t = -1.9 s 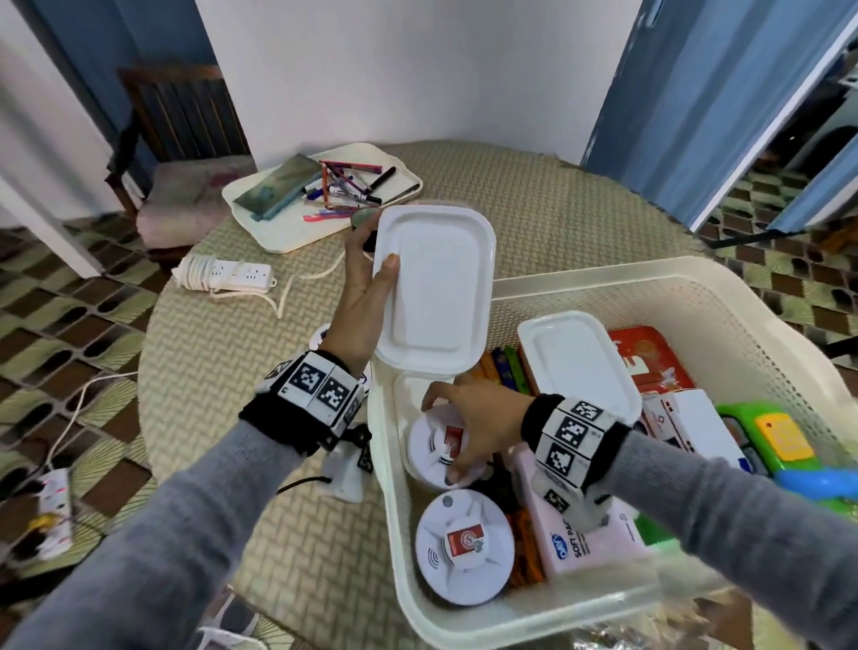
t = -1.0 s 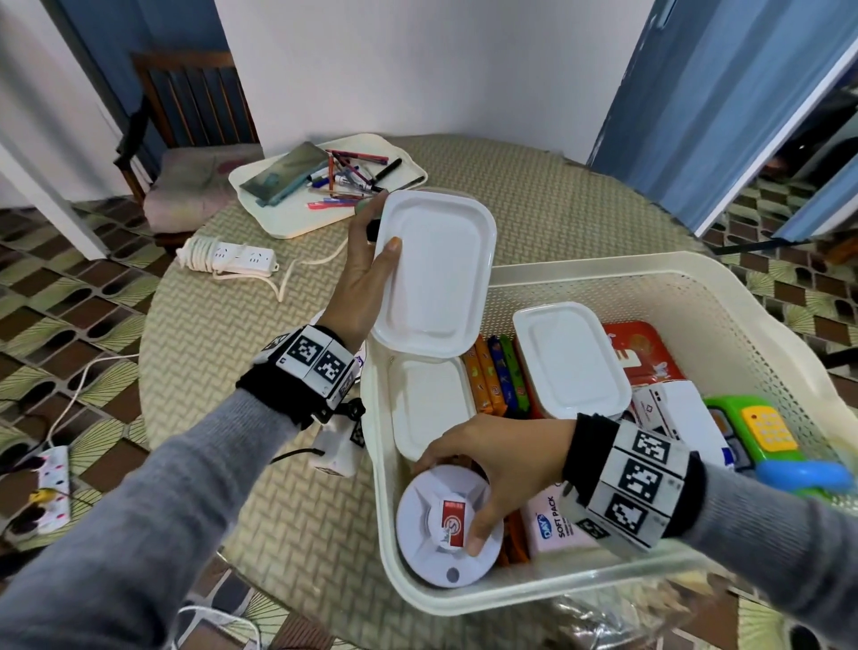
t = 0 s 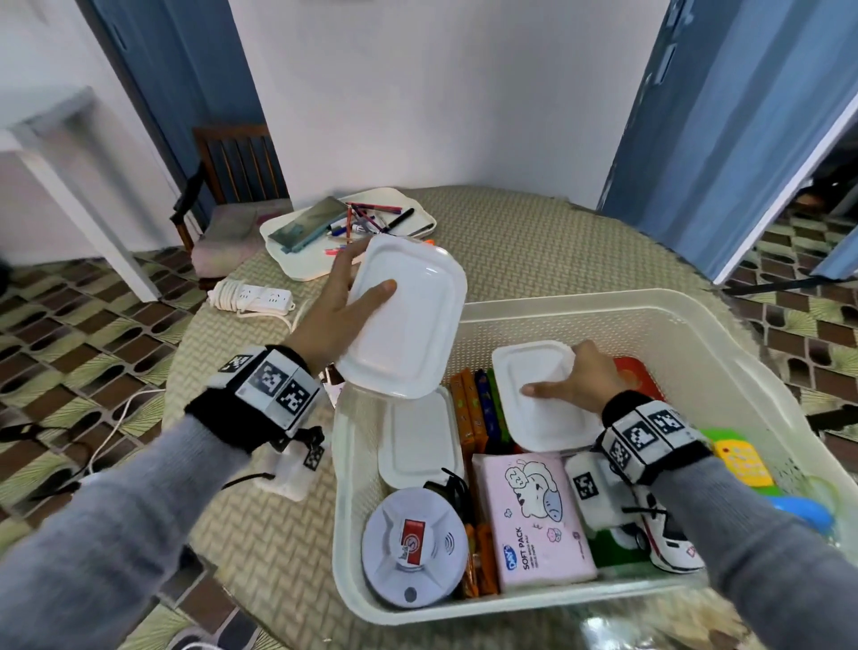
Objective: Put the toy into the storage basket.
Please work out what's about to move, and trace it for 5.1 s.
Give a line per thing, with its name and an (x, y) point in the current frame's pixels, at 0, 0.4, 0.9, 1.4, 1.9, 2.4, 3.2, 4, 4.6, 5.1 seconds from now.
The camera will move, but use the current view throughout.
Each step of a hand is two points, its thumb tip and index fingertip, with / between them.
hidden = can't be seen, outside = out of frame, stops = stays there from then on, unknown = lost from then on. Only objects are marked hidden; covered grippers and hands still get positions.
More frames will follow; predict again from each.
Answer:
white lidded plastic container: (404, 316) (437, 362) (418, 412) (413, 419) (404, 421) (404, 421) hidden hidden hidden hidden
white lidded plastic container: (544, 395) (562, 379) (582, 365) (582, 366) (576, 356) (474, 389) (413, 408) (408, 408) (419, 407) (419, 407)
left hand: (392, 276)/(377, 238) (437, 327)/(413, 300) (425, 387)/(400, 352) (451, 441)/(452, 381) (458, 394)/(442, 343) (368, 414)/(355, 340) (355, 409)/(350, 344) (361, 401)/(354, 345) (235, 356)/(236, 331) (145, 353)/(151, 336)
right hand: (524, 389)/(565, 354) (553, 345)/(568, 324) (573, 328)/(585, 307) (572, 329)/(583, 308) (580, 311)/(586, 297) (498, 347)/(488, 338) (420, 447)/(404, 388) (394, 436)/(391, 386) (264, 276)/(267, 259) (180, 321)/(184, 316)

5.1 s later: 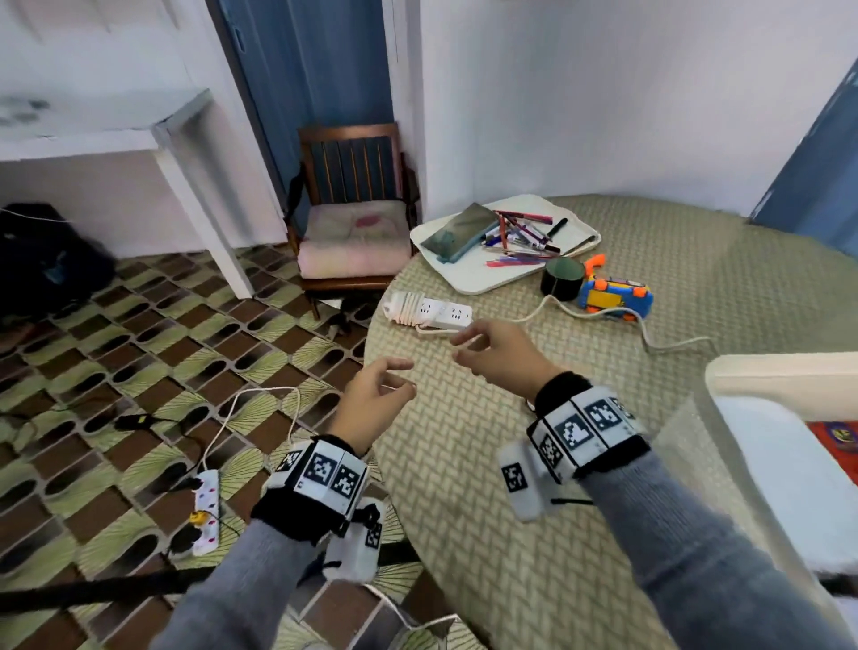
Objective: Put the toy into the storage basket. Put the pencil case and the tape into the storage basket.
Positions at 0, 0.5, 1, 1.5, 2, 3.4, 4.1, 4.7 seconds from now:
yellow and blue toy phone bus: (615, 296) (615, 296) (615, 296) (615, 296) (615, 296) (615, 294) (621, 263) (558, 224)
left hand: (416, 385)/(417, 365) (354, 444)/(357, 428) (356, 408)/(360, 395) (369, 339)/(378, 327) (408, 315)/(417, 309) (596, 280)/(588, 283) (603, 256)/(609, 245) (547, 226)/(557, 208)
right hand: (455, 351)/(454, 345) (402, 450)/(408, 441) (407, 424)/(410, 415) (415, 368)/(421, 365) (442, 355)/(447, 350) (619, 287)/(657, 298) (622, 259)/(654, 261) (583, 232)/(598, 232)

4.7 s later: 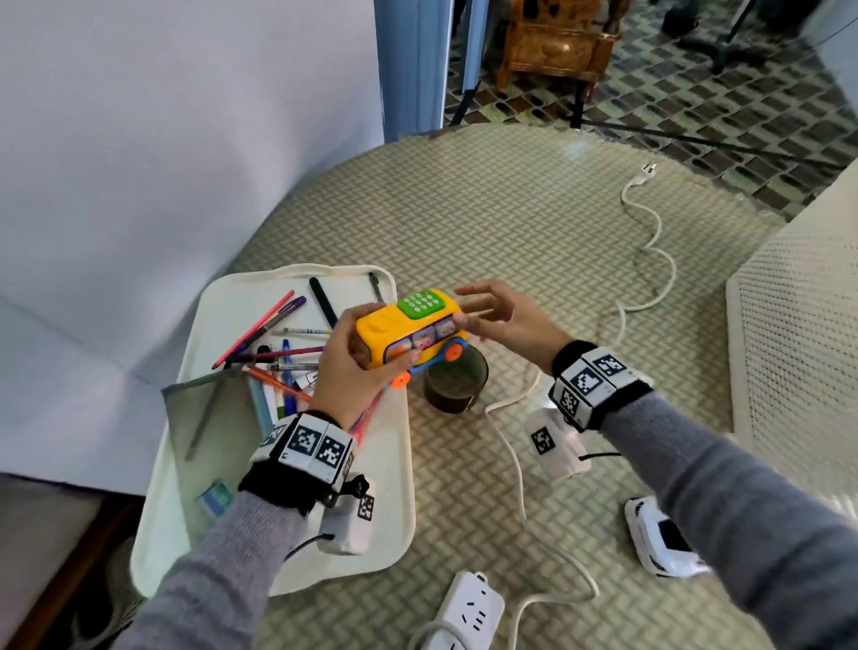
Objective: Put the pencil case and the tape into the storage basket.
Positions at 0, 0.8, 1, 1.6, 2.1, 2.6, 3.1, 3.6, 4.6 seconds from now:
yellow and blue toy phone bus: (410, 335) (333, 337) (345, 336) (449, 356) (586, 435) (719, 480) (802, 540) (852, 595) (643, 547)
orange toy phone handset: (429, 313) (435, 317) (443, 309) (482, 293) (623, 383) (776, 449) outside outside (639, 518)
left hand: (409, 357)/(380, 315) (343, 355)/(310, 320) (355, 356)/(322, 319) (481, 389)/(419, 308) (658, 480)/(584, 381) (810, 561)/(731, 424) outside/(815, 480) outside/(834, 504) (668, 580)/(614, 467)
right hand: (457, 319)/(458, 296) (443, 330)/(423, 305) (448, 330)/(431, 300) (505, 303)/(504, 282) (647, 385)/(633, 353) (827, 467)/(794, 415) outside outside (676, 569)/(661, 484)

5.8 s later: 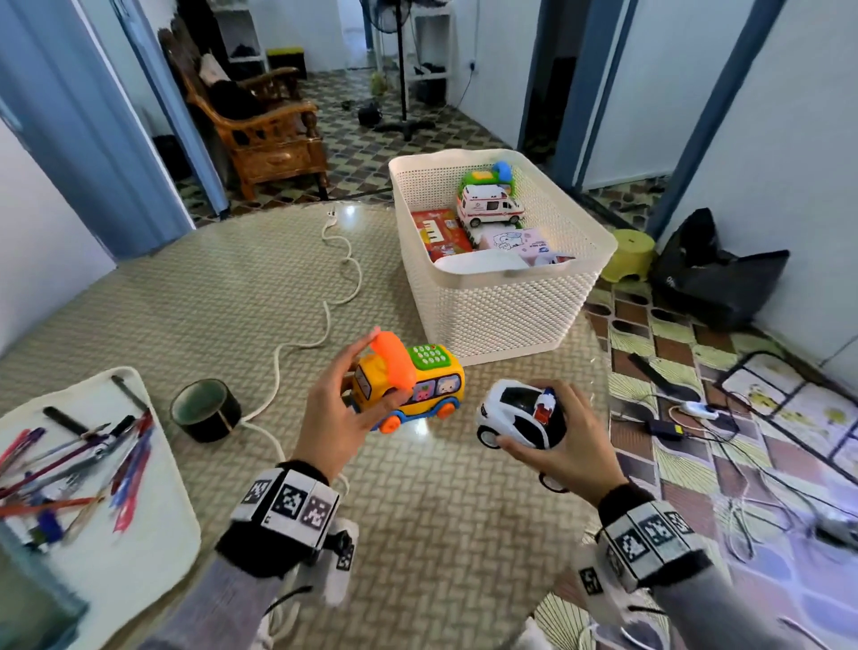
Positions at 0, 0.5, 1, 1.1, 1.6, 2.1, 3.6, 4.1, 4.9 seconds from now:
yellow and blue toy phone bus: (409, 383) (465, 339) (535, 239) (547, 226) (547, 207) (512, 208) (455, 156) (440, 190) (440, 191)
orange toy phone handset: (394, 359) (448, 315) (508, 219) (516, 209) (512, 195) (478, 205) (429, 154) (417, 191) (418, 188)
white toy police car: (524, 418) (573, 370) (641, 248) (651, 233) (628, 199) (581, 173) (502, 125) (485, 132) (483, 139)
left hand: (410, 397)/(379, 330) (460, 347)/(428, 284) (524, 247)/(495, 197) (531, 239)/(501, 189) (539, 211)/(494, 181) (502, 218)/(460, 193) (447, 162)/(416, 142) (428, 204)/(410, 180) (442, 194)/(413, 183)
right hand: (503, 442)/(529, 392) (550, 391)/(579, 344) (638, 262)/(646, 224) (646, 253)/(652, 215) (627, 213)/(618, 179) (587, 190)/(566, 158) (510, 131)/(489, 114) (493, 140)/(475, 121) (494, 142)/(473, 127)

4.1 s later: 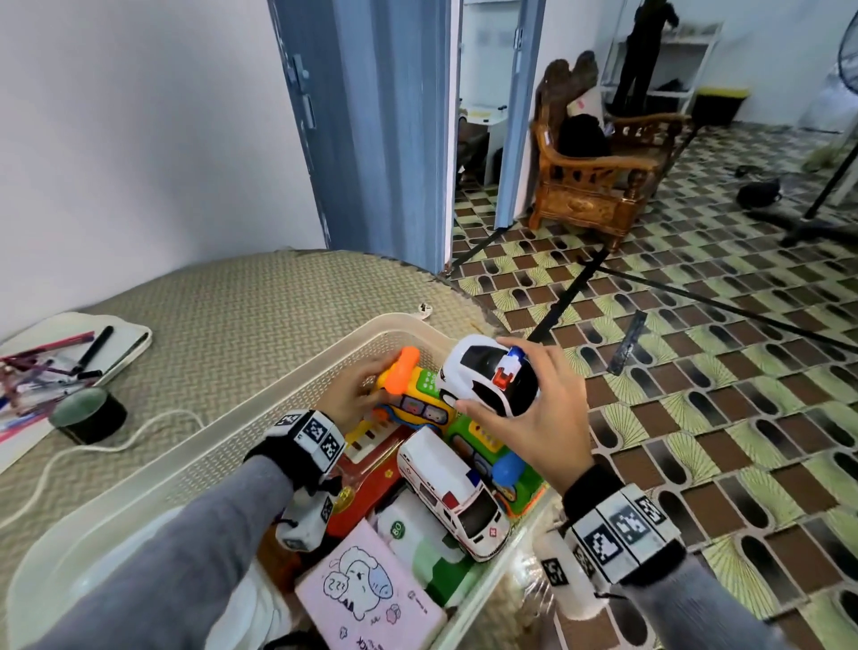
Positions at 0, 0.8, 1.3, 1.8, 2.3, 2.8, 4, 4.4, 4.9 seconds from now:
white toy police car: (489, 377) (473, 384) (444, 383) (321, 422) (333, 439) (352, 425) (360, 442) stops
left hand: (392, 398)/(397, 350) (412, 402)/(412, 354) (353, 379)/(341, 333) (250, 419)/(263, 393) (248, 418)/(263, 388) (248, 418)/(264, 388) (157, 476)/(181, 443) (3, 614)/(35, 570) outside
right hand: (459, 407)/(497, 346) (449, 414)/(482, 354) (418, 416)/(454, 351) (299, 421)/(347, 380) (314, 449)/(345, 401) (357, 445)/(361, 393) (317, 425)/(330, 399) (48, 614)/(66, 579) outside

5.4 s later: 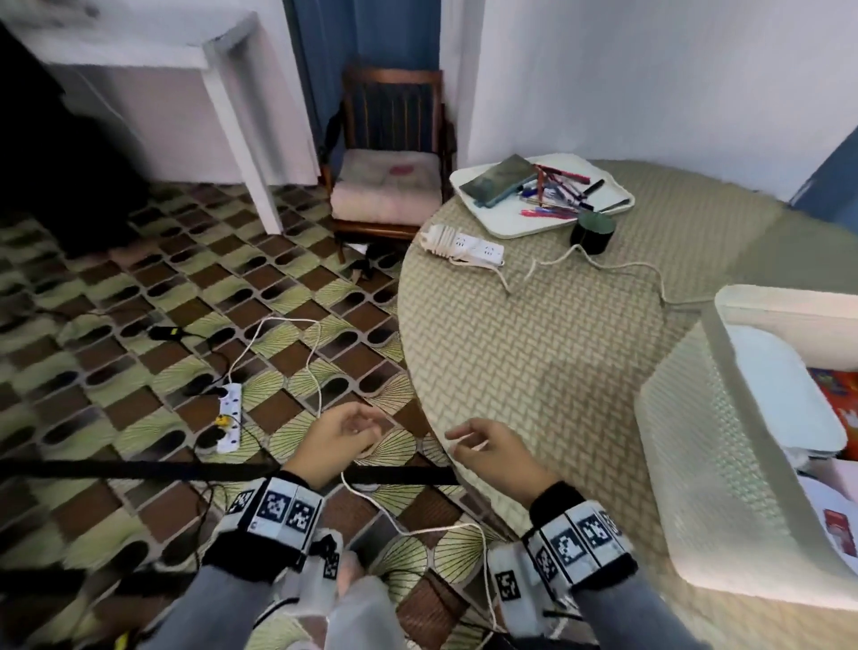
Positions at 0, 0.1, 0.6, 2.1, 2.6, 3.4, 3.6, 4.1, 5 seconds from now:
left hand: (381, 430)/(387, 418) (348, 414)/(352, 403) (287, 356)/(291, 342) (394, 198)/(403, 194) (431, 186)/(439, 184) (483, 179)/(494, 175) (488, 177)/(499, 175) (497, 165)/(501, 167) (499, 149)/(497, 147)
right hand: (451, 444)/(448, 437) (414, 428)/(410, 422) (345, 365)/(349, 359) (428, 215)/(431, 214) (456, 209)/(457, 203) (499, 197)/(503, 198) (498, 192)/(502, 192) (487, 173)/(492, 172) (539, 215)/(556, 217)

